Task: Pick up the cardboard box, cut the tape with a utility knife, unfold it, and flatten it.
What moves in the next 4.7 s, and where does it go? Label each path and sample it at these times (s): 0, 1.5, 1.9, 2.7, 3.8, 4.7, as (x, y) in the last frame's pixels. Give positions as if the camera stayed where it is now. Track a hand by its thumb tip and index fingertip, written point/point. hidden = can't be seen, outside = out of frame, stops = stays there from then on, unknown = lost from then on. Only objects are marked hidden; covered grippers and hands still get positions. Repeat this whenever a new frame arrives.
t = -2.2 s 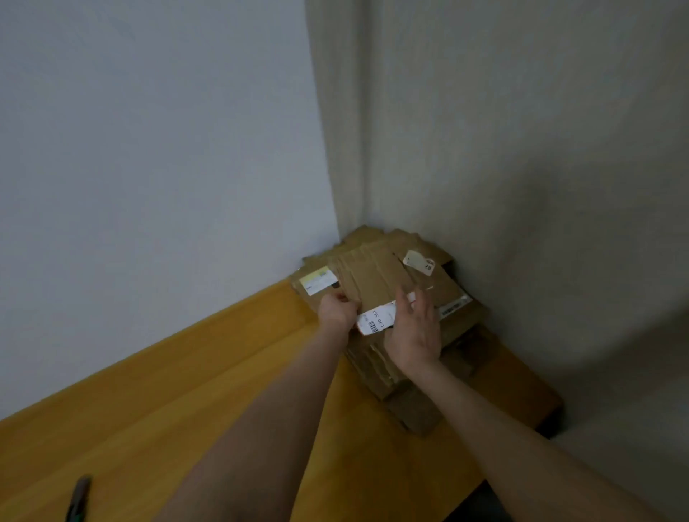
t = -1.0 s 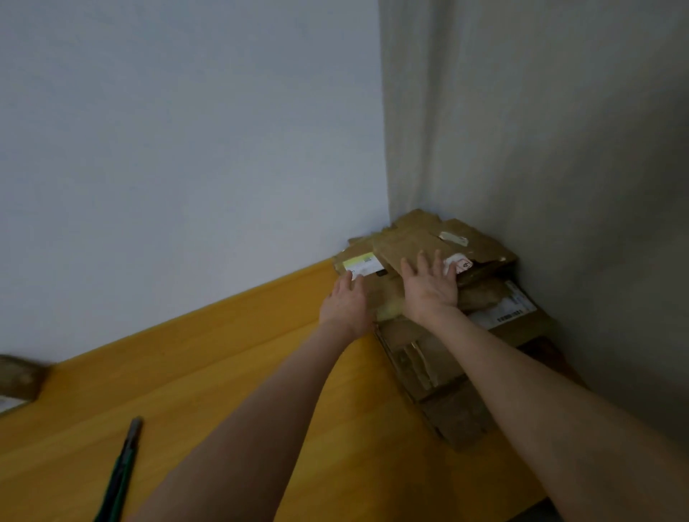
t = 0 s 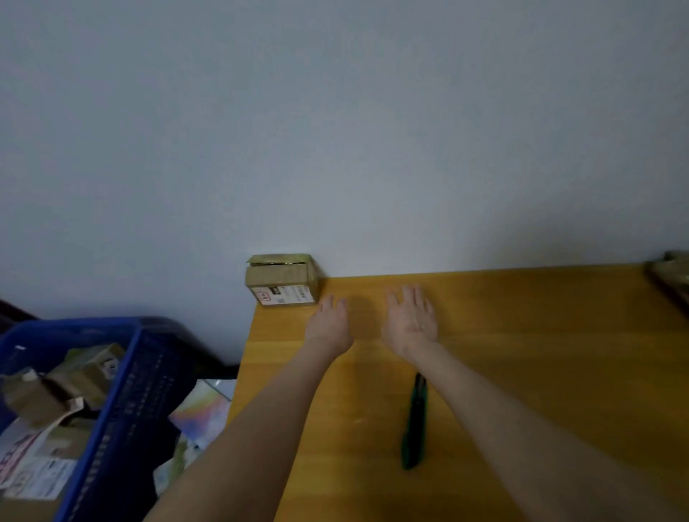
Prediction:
small taped cardboard box with red-stamped label: (283, 280) (335, 339) (339, 349) (346, 365) (334, 369) (335, 368)
green utility knife: (415, 422) (415, 422) (415, 422) (408, 406) (377, 393) (366, 415)
left hand: (347, 329)/(340, 295) (300, 325)/(304, 353) (291, 317)/(298, 328) (326, 390)/(330, 333) (317, 397)/(328, 337) (320, 398)/(330, 337)
right hand: (390, 318)/(391, 284) (328, 355)/(363, 308) (343, 339)/(359, 340) (412, 406)/(424, 399) (373, 399)/(384, 368) (365, 422)/(377, 385)

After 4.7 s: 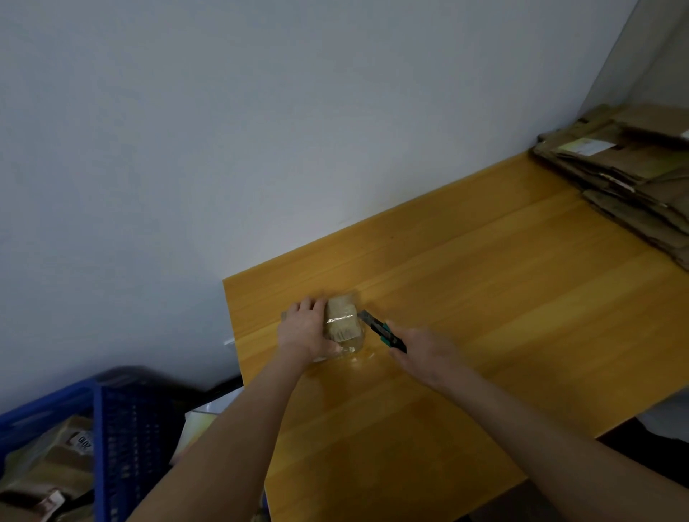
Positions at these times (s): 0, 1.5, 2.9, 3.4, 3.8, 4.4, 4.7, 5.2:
small taped cardboard box with red-stamped label: (332, 326) (333, 326) (324, 303) (316, 301) (312, 292) (293, 291) (336, 314) (337, 321)
green utility knife: (388, 336) (363, 313) (356, 291) (351, 300) (348, 307) (384, 294) (383, 309) (391, 318)
left hand: (339, 346)/(324, 292) (311, 308)/(313, 314) (319, 297)/(309, 295) (312, 291)/(305, 295) (308, 285)/(304, 290) (284, 280)/(275, 284) (327, 302)/(314, 305) (309, 294)/(300, 270)
right hand: (390, 341)/(385, 310) (344, 315)/(358, 294) (358, 294)/(349, 258) (354, 302)/(344, 270) (353, 308)/(339, 276) (368, 299)/(374, 299) (364, 307)/(371, 303) (376, 314)/(381, 315)

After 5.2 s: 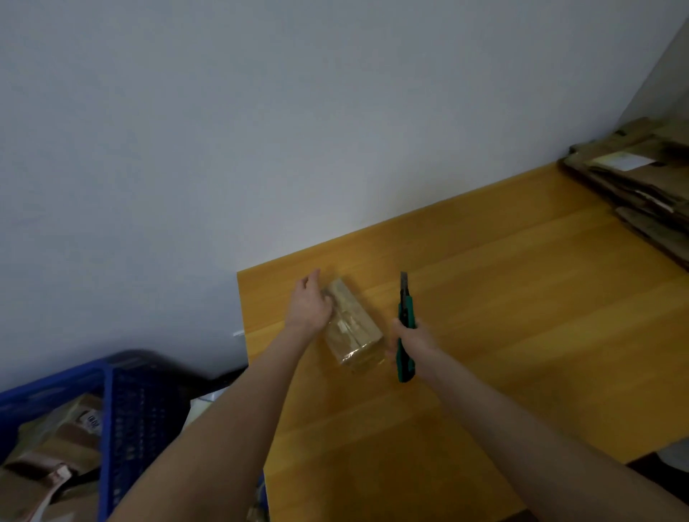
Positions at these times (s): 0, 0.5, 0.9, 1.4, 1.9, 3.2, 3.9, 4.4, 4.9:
small taped cardboard box with red-stamped label: (350, 324) (353, 318) (347, 320) (349, 323) (348, 323) (349, 338) (352, 339) (357, 272) (369, 229)
green utility knife: (406, 326) (401, 307) (406, 334) (410, 334) (416, 349) (420, 334) stops
left hand: (324, 295)/(316, 270) (354, 338)/(347, 272) (354, 343)/(345, 287) (355, 342)/(349, 287) (357, 340)/(348, 285) (350, 333)/(329, 309) (326, 326)/(330, 335) (310, 253)/(319, 261) (351, 177)/(350, 191)
right hand: (391, 321)/(395, 322) (390, 303)/(391, 301) (403, 332)/(401, 315) (403, 333)/(403, 308) (412, 352)/(404, 326) (357, 341)/(360, 341) (369, 337)/(381, 336) (389, 275)/(385, 270) (387, 197)/(405, 163)

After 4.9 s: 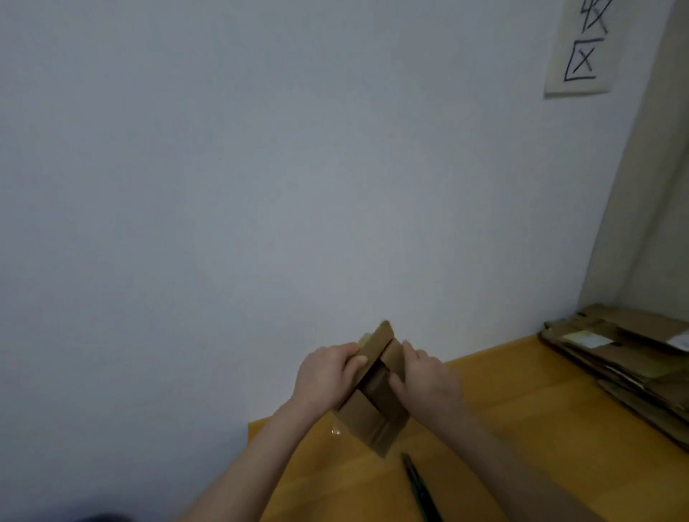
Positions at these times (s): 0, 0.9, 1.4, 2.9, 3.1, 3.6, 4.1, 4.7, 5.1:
small taped cardboard box with red-stamped label: (375, 390) (374, 404) (352, 411) (373, 425) (367, 426) (380, 418) (361, 415) (366, 422) (366, 471)
left hand: (363, 350)/(361, 360) (325, 416)/(331, 406) (334, 420)/(315, 381) (342, 421)/(350, 399) (367, 412)/(345, 402) (337, 423)/(346, 415) (330, 379)/(336, 397) (333, 418)/(352, 414) (330, 464)/(326, 462)
right hand: (388, 365)/(401, 340) (426, 401)/(420, 410) (428, 434)/(405, 406) (420, 423)/(413, 403) (409, 413)/(402, 400) (425, 407)/(412, 384) (386, 442)/(382, 405) (388, 426)/(391, 437) (381, 469)/(411, 446)

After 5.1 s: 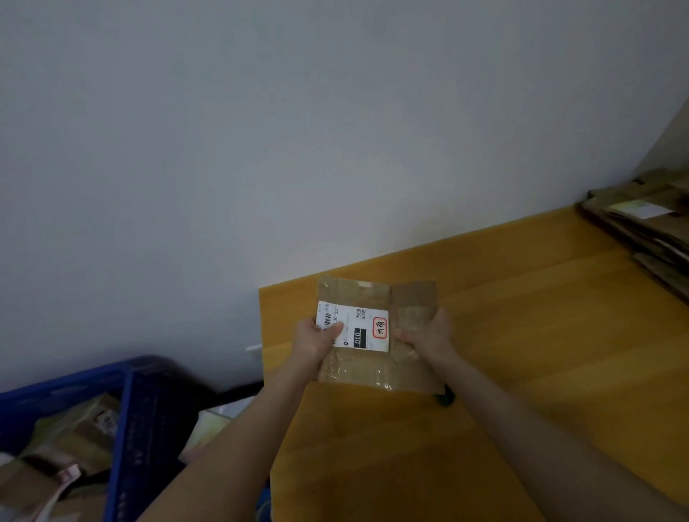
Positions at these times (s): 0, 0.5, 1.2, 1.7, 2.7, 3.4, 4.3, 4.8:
small taped cardboard box with red-stamped label: (377, 335) (361, 379) (357, 382) (359, 383) (372, 381) (615, 317) outside outside
left hand: (340, 328)/(336, 326) (359, 367)/(348, 339) (359, 372)/(351, 354) (360, 374)/(351, 351) (333, 364)/(309, 358) (567, 304)/(553, 308) outside/(681, 188) outside/(680, 201)
right hand: (393, 333)/(424, 314) (382, 364)/(404, 327) (364, 361)/(368, 346) (364, 368)/(367, 346) (383, 381)/(428, 361) (662, 309)/outside outside outside

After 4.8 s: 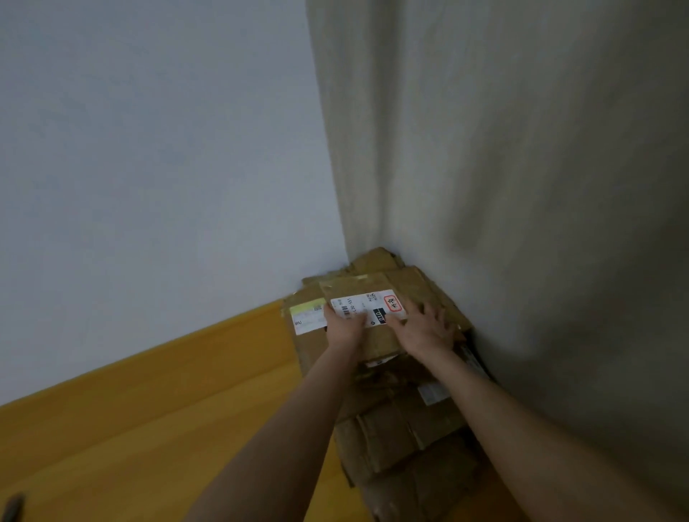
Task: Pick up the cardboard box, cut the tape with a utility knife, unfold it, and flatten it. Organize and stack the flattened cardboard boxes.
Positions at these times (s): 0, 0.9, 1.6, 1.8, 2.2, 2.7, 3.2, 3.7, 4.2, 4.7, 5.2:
small taped cardboard box with red-stamped label: (375, 312) (358, 314) (292, 329) (232, 362) (95, 424) (138, 445) (127, 463) (119, 469) (103, 480) (96, 507) (100, 502)
flattened box with white label: hidden hidden (359, 311) (315, 332) (199, 374) (218, 398) (202, 413) (213, 421) (213, 421) (213, 421) (222, 413)
flattened box with yellow-white label: (320, 328) (336, 366) (306, 382) (243, 418) (115, 486) (152, 499) outside outside outside outside outside
flattened box with shiny taped edges: hidden hidden hidden (283, 404) (283, 404) (283, 404) (283, 404) (277, 424) (164, 379) (136, 448) (153, 450)
left hand: (363, 314)/(340, 308) (343, 323)/(310, 324) (266, 338)/(262, 340) (196, 374)/(196, 376) (45, 447)/(55, 447) (113, 465)/(78, 439) (174, 442)/(178, 404) (178, 461)/(187, 415) (84, 407)/(60, 417) (87, 483)/(58, 500) (132, 473)/(84, 478)
right hand: (388, 312)/(405, 296) (375, 310)/(406, 287) (343, 309)/(374, 285) (319, 333)/(352, 307) (207, 380)/(235, 334) (182, 446)/(207, 401) (211, 416)/(220, 386) (287, 380)/(293, 349) (196, 331)/(205, 324) (149, 456)/(191, 401) (174, 462)/(212, 404)

